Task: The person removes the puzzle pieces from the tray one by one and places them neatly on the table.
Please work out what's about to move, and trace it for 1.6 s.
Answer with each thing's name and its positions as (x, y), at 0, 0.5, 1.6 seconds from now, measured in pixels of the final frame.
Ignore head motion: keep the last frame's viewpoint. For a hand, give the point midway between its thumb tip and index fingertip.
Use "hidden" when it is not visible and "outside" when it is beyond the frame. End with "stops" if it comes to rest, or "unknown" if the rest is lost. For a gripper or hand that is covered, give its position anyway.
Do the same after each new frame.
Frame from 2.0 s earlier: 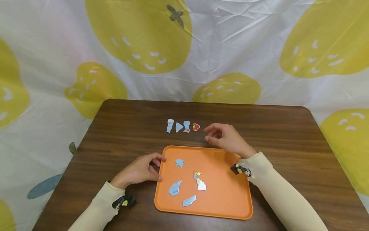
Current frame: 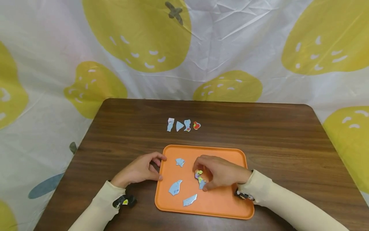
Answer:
blue and yellow puzzle piece: (200, 180) (202, 172) (204, 144)
right hand: (200, 177) (201, 168) (205, 138)

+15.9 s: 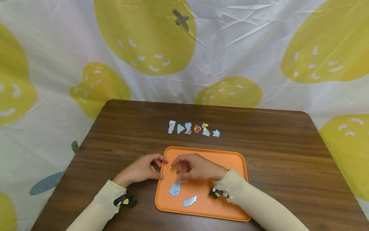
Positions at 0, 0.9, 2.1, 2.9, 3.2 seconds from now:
teardrop-shaped light blue puzzle piece: (175, 189) (174, 189) (177, 182) (180, 170) (184, 163)

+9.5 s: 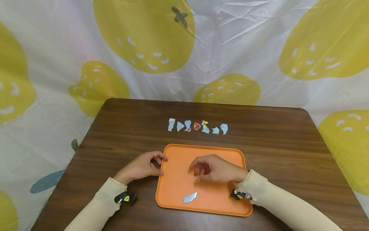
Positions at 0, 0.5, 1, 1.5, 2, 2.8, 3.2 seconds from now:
long narrow light blue puzzle piece: (190, 198) (190, 198) (190, 198) (190, 197) (188, 186) (194, 168) (202, 158)

